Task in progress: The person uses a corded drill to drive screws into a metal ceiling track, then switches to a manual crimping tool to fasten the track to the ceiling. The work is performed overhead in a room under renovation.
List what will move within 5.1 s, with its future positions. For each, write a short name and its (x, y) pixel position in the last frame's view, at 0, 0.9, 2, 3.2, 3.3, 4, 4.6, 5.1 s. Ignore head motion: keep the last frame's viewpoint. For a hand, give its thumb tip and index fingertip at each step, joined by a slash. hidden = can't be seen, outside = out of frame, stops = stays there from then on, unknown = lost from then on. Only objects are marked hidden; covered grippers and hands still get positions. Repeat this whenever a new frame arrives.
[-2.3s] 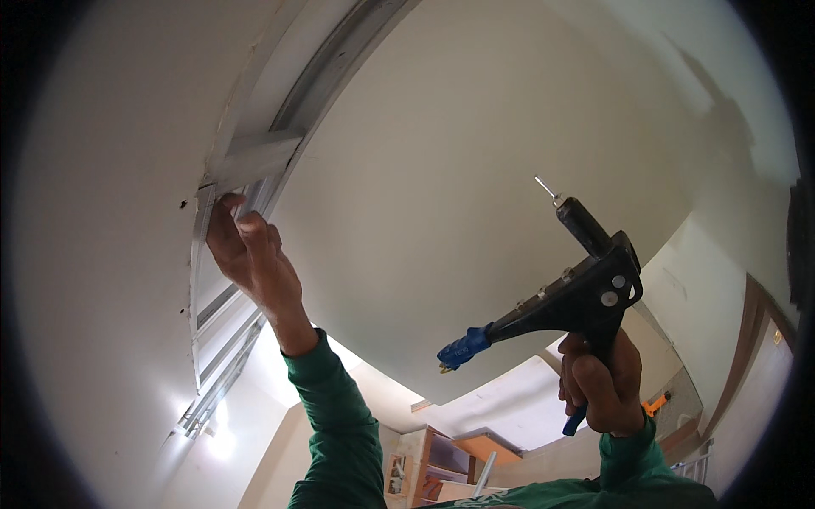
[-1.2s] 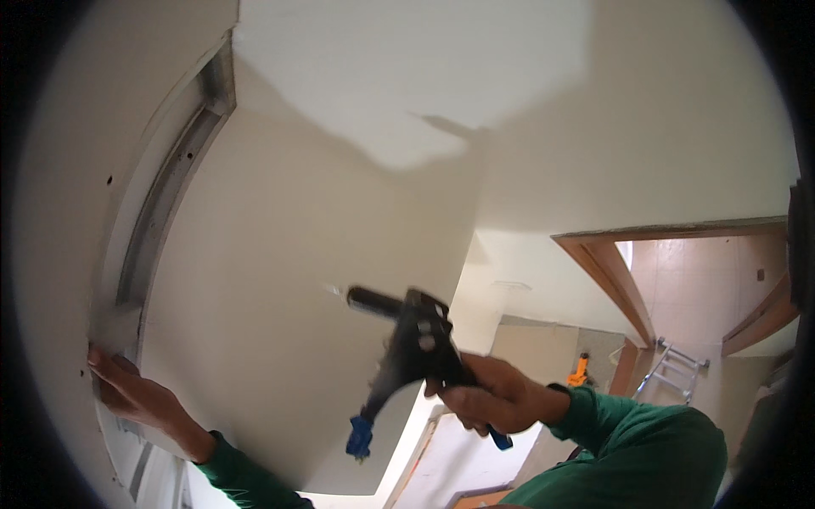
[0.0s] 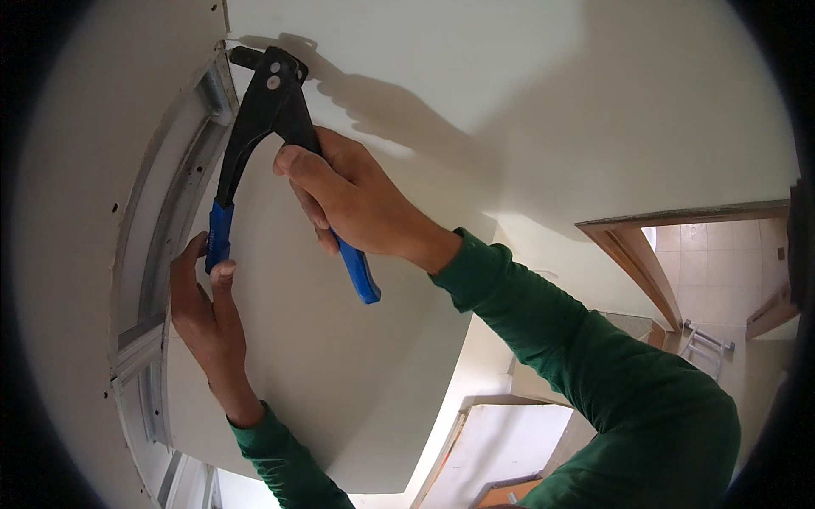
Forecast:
black hand riveter with blue grips: (267, 115) (258, 95) (248, 126) (251, 130) (257, 141) (237, 151) (246, 163) (423, 239)
left hand: (225, 256)/(196, 240) (190, 215)/(207, 226) (186, 224)/(223, 231) (189, 217)/(197, 218) (193, 219)/(200, 220) (252, 258)/(205, 211) (264, 238)/(211, 212) (385, 361)/(344, 360)
right hand: (288, 149)/(300, 181) (229, 126)/(207, 157) (235, 125)/(212, 152) (248, 160)/(242, 171) (251, 155)/(247, 175) (213, 126)/(209, 148) (218, 119)/(222, 141) (442, 276)/(416, 277)

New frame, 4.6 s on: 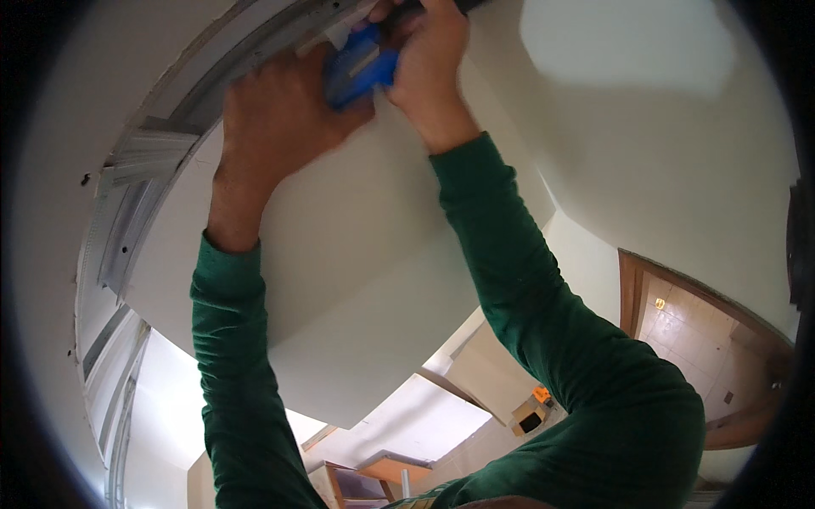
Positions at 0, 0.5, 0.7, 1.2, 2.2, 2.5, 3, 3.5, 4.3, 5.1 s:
black hand riveter with blue grips: (401, 25) (535, 179) (546, 277) (549, 358) (516, 371) (522, 385) (520, 389) (524, 373) (530, 375) (531, 391)
small silver pop rivet: hidden hidden hidden hidden hidden (478, 352) (476, 359) hidden hidden (511, 350)
left hand: (365, 103)/(321, 51) (435, 276)/(388, 259) (471, 346)/(441, 346) (435, 366)/(458, 358) (468, 368)/(471, 367) (461, 349)/(471, 344) (461, 359)/(470, 354) (489, 388)/(488, 388) (479, 357)/(482, 356) (504, 345)/(508, 342)
right hand: outside (532, 219)/(500, 211) (512, 305)/(515, 295) (526, 372)/(523, 374) (506, 396)/(505, 395) (518, 403)/(515, 395) (516, 406)/(514, 402) (517, 384)/(520, 382) (523, 389)/(524, 390) (524, 402)/(524, 402)

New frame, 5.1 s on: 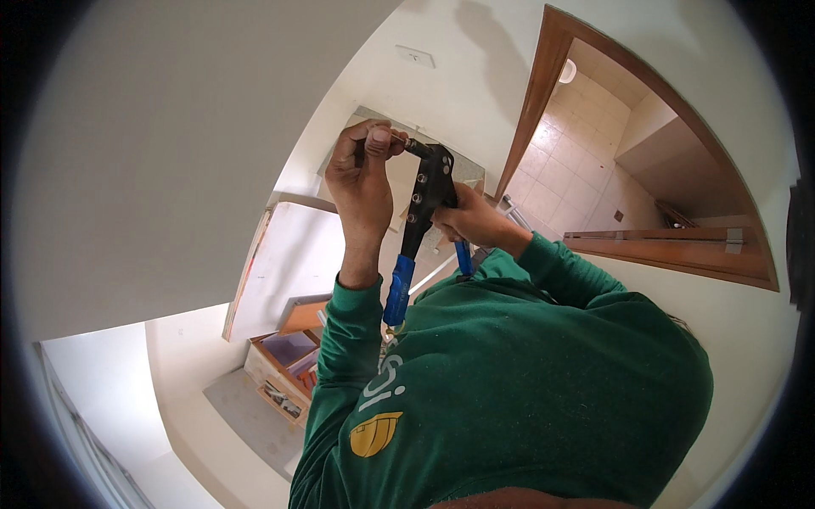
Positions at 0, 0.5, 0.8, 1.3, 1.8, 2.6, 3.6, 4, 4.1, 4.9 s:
black hand riveter with blue grips: (429, 193) (429, 195) (432, 191) (431, 155) (426, 187) (425, 199) (428, 201) (433, 156) (462, 121) hidden
small silver pop rivet: (396, 137) (397, 143) hidden hidden hidden (382, 157) (396, 158) (404, 70) outside hidden
left hand: (383, 130)/(388, 126) (389, 136)/(389, 132) (368, 149)/(376, 147) (407, 182)/(407, 188) (395, 221)/(399, 226) (369, 152)/(374, 147) (393, 159)/(396, 150) (389, 296)/(357, 238) (349, 298)/(309, 241) unknown
right hand: (425, 209)/(423, 209) (426, 212)/(422, 211) (432, 208)/(429, 201) (454, 153)/(433, 184) (426, 209)/(431, 208) (428, 223)/(434, 232) (429, 229)/(435, 233) (435, 205)/(433, 208) (471, 190)/(454, 190) unknown

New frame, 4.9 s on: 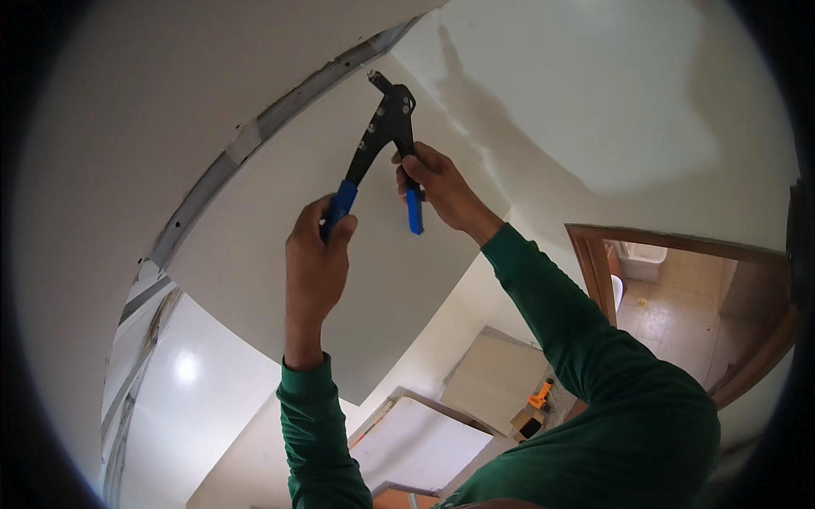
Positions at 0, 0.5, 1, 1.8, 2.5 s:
black hand riveter with blue grips: (387, 127) (261, 210) (206, 202) (253, 381) (173, 397)
small silver pop rivet: (364, 69) (199, 185) (187, 262) (190, 358) hidden
left hand: (347, 218)/(333, 206) (266, 312)/(262, 303) (221, 298)/(218, 289) (258, 423)/(246, 412) (193, 426)/(200, 424)
right hand: (405, 154)/(395, 164) (297, 234)/(307, 243) (242, 223)/(252, 225) (283, 399)/(285, 392) (268, 428)/(259, 401)

